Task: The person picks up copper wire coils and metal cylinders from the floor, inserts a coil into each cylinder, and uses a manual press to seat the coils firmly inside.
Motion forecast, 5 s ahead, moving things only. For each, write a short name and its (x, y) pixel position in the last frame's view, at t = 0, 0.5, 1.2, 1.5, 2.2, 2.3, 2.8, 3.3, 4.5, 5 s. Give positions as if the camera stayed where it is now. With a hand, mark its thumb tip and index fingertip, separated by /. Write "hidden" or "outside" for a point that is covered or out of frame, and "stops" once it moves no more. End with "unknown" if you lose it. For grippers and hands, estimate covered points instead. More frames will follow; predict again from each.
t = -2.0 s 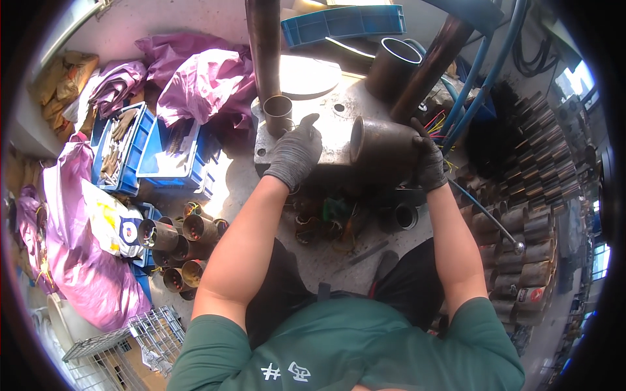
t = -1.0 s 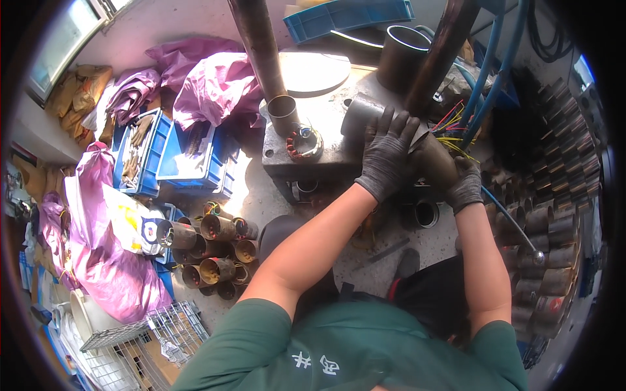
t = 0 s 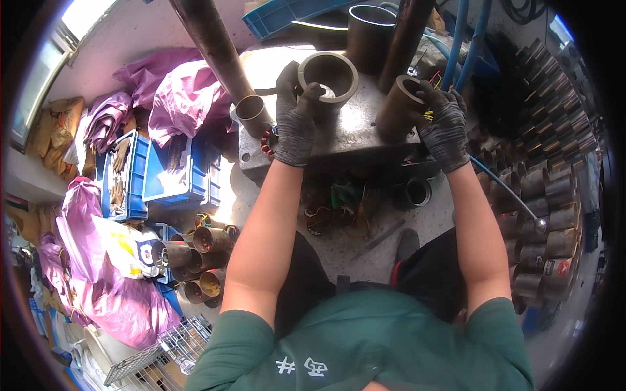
copper wire coil ring: (270, 143) (270, 143) (306, 134) (338, 147) (370, 158) (374, 163) (391, 174) (391, 177) (447, 320) hidden
left hand: (318, 86)/(296, 63) (270, 122)/(265, 112) (296, 136)/(299, 140) (303, 137)/(317, 149) (356, 178)/(346, 130) (370, 193)/(353, 133) (376, 197)/(389, 152) (378, 198)/(393, 156) (349, 205)/(368, 188) (345, 207)/(356, 193)
right hand: (416, 110)/(417, 82) (415, 110)/(420, 92) (415, 152)/(405, 133) (402, 168)/(392, 150) (406, 154)/(381, 161) (410, 150)/(381, 160) (408, 150)/(381, 155) (394, 171)/(385, 152) (446, 316)/(449, 313) (427, 357)/(435, 349)

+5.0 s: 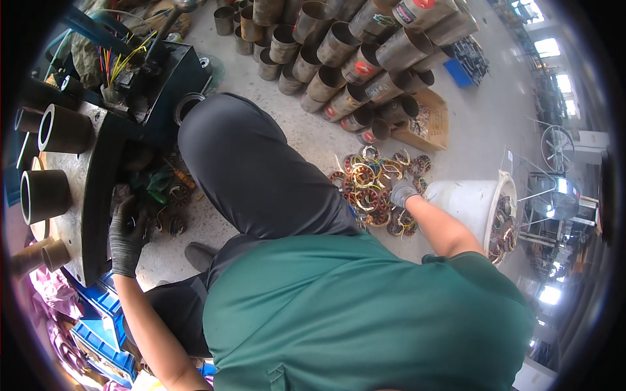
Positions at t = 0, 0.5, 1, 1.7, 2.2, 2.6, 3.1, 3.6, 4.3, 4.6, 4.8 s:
metal cylinder with red label: hidden hidden (184, 342) (190, 329) (184, 332) (89, 340) (100, 220) (104, 215) (57, 188) hidden hidden
left hand: (143, 213)/(135, 195) (74, 264)/(60, 251) (180, 358)/(175, 359) (196, 321)/(194, 330) (190, 342)/(194, 341) (101, 365)/(84, 343) (80, 244)/(83, 211) (93, 225)/(88, 225) (76, 223)/(61, 225) (82, 194)/(86, 188) (82, 185)/(82, 180)
right hand: (394, 195)/(393, 182) (387, 165)/(386, 160) (280, 54)/(275, 54) (175, 166)/(169, 161) (158, 186)/(159, 174) (110, 220)/(102, 221) (93, 185)/(94, 178) (98, 218)/(69, 172) (56, 193)/(27, 142) unknown

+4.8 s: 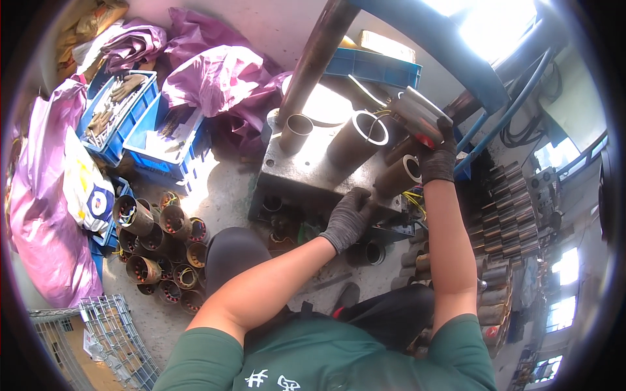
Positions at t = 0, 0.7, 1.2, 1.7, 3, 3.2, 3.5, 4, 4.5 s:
narrow thick steel sleeve: (398, 176) (398, 176) (398, 176) (398, 176) (397, 175) (377, 182) (388, 183) (390, 59) (389, 65)
metal cylinder with red label: (418, 117) (382, 112) (379, 111) (391, 117) stops
blue press lever with ball knob: (455, 255) (455, 255) (455, 255) (455, 255) (464, 226) (468, 229) (478, 237) stops
left hand: (372, 204)/(368, 197) (387, 231)/(384, 214) (382, 243)/(380, 224) (375, 251)/(371, 236) (408, 185)/(405, 171) (389, 197)/(381, 173) (395, 188)/(386, 153) (406, 51)/(398, 47) (400, 62)/(398, 59)
right hand: (446, 122)/(437, 118) (386, 104)/(402, 85) (378, 96)/(389, 87) (463, 234)/(468, 215) (500, 211)/(503, 207) (503, 209)/(503, 206) (516, 211)/(503, 207) (508, 211)/(506, 207) (508, 211)/(507, 208)

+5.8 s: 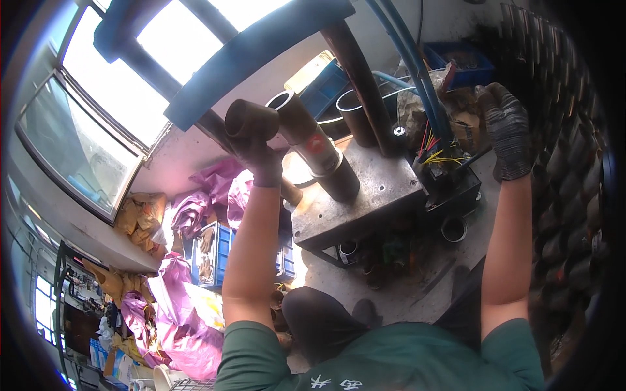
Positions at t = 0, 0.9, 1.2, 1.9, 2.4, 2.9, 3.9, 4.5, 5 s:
narrow thick steel sleeve: (291, 115) (304, 106) (306, 116) (302, 118) (301, 119) (301, 121) (304, 124) hidden hidden
small thin steel tube: (252, 120) (271, 81) (279, 95) (273, 95) (274, 98) (276, 102) (283, 112) (289, 119) (294, 121)
blue press lever with ball knob: (479, 154) (491, 198) (482, 206) stops
left hand: (262, 121)/(259, 112) (288, 93)/(264, 100) (304, 106)/(277, 106) (308, 107)/(282, 106) (300, 103)/(280, 104) (305, 107)/(282, 110) (311, 116)/(284, 118) (312, 120)/(288, 123) (314, 121)/(290, 121)
right hand: (478, 90)/(475, 95) (490, 246)/(497, 238) (490, 255)/(502, 252) (492, 251)/(503, 251) (491, 250)/(503, 251) (491, 249)/(502, 251) (492, 250)/(503, 252) (491, 249)/(503, 250) (492, 245)/(505, 247)

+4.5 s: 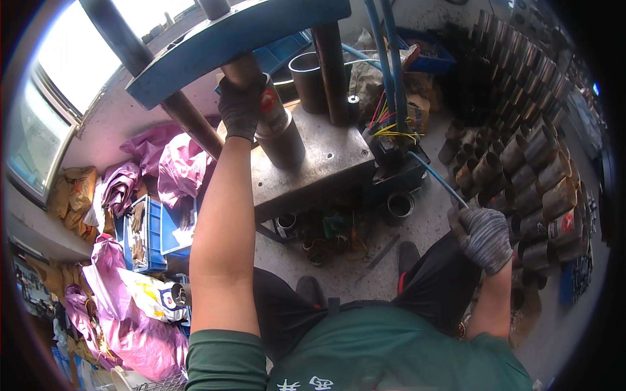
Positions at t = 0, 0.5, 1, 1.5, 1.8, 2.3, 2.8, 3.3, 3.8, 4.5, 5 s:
blue press lever with ball knob: (440, 180) (440, 180) (441, 180) (442, 177) (442, 177) (441, 176) (441, 175) (437, 171) (440, 112) (443, 110) (437, 112)
left hand: (266, 76)/(237, 79) (268, 78)/(239, 77) (266, 78)/(239, 77) (268, 79)/(239, 77) (269, 80)/(238, 74) (271, 79)/(238, 72) (268, 78)/(237, 71) (265, 78)/(238, 70) (268, 78)/(239, 70) (264, 75)/(255, 76) (267, 92)/(262, 89)
right hand: (454, 224)/(465, 226) (455, 220)/(467, 223) (468, 235)/(465, 226) (465, 231)/(463, 224) (465, 230)/(462, 222) (465, 227)/(462, 220) (465, 226)/(462, 217) (465, 207)/(463, 197) (438, 40)/(437, 31) (415, 36)/(424, 36) (417, 38)/(428, 40)

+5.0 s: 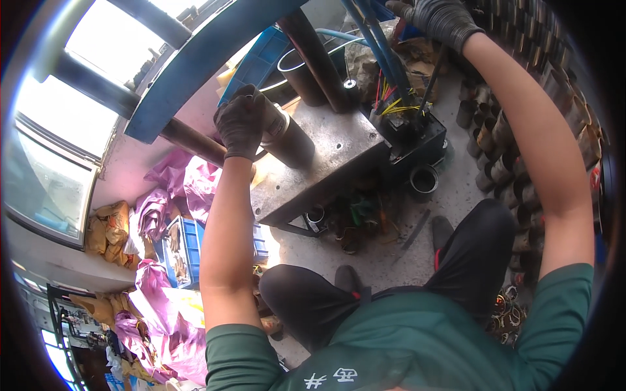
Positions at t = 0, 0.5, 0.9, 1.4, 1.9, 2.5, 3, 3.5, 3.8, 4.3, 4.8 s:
metal cylinder with red label: (266, 117) (256, 114) (262, 110) (256, 98) (238, 178) (232, 173) (309, 185) (319, 180) (322, 184) (345, 183) (368, 190)
blue press lever with ball knob: (432, 78) (431, 73) (439, 74) (442, 81) (426, 130) (460, 133) stops
left hand: (258, 101)/(254, 98) (257, 111)/(247, 104) (259, 106)/(249, 108) (277, 109)/(269, 90) (251, 171)/(243, 181) (246, 171)/(242, 181) (290, 185)/(302, 169) (274, 178)/(312, 161) (306, 185)/(295, 161) (360, 204)/(307, 167) (362, 216)/(344, 168)
right hand: (383, 5)/(398, 4) (390, 4)/(408, 6) (400, 4)/(415, 9) (399, 11)/(421, 6) (438, 168)/(427, 151) (381, 190)/(365, 191) (367, 187)/(358, 184) (367, 177)/(361, 173) (365, 162)/(361, 160) (363, 165)/(353, 160) (388, 176)/(367, 164)

